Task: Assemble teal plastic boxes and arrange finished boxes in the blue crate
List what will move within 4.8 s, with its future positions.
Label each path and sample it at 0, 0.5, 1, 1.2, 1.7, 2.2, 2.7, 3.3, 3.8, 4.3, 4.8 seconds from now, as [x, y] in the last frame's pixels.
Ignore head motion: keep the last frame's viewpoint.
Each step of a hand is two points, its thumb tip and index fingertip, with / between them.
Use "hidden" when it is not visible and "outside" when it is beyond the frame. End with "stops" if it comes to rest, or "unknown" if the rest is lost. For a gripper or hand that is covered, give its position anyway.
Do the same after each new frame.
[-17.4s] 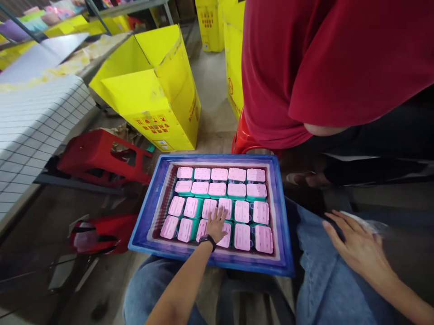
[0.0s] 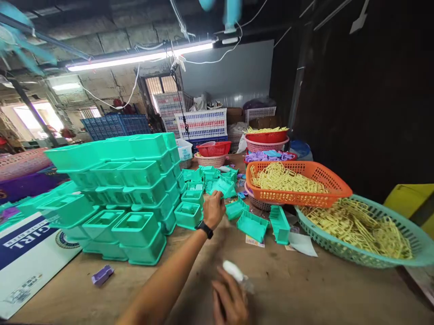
teal plastic box half: [223, 188] [199, 273] [205, 281] [202, 278] [203, 283] [205, 288] [205, 286] [207, 289] stops
teal plastic box half: [253, 226] [253, 226] [251, 259] [251, 266] [247, 266] [250, 277] [238, 293] [225, 298] [231, 292] [225, 292] [225, 292]
small white tool: [235, 272] [242, 279] [251, 288] [248, 292] [242, 304] [256, 310] [271, 316] outside [246, 317] [239, 300] [238, 301]
left hand: [222, 202]/[221, 201] [191, 309]/[203, 303] [191, 297]/[186, 269] [200, 302]/[192, 276] [217, 324]/[192, 262] [222, 318]/[200, 247] [225, 318]/[198, 250] [225, 321]/[201, 251] outside/[204, 252] outside/[204, 254] outside/[207, 260]
right hand: [226, 297]/[216, 286] [265, 243]/[256, 236] [246, 268]/[251, 267] [250, 274]/[252, 261] [242, 283]/[244, 275] [257, 273]/[256, 257] [251, 301]/[250, 291] outside outside/[222, 259] outside/[223, 256] outside/[219, 258]

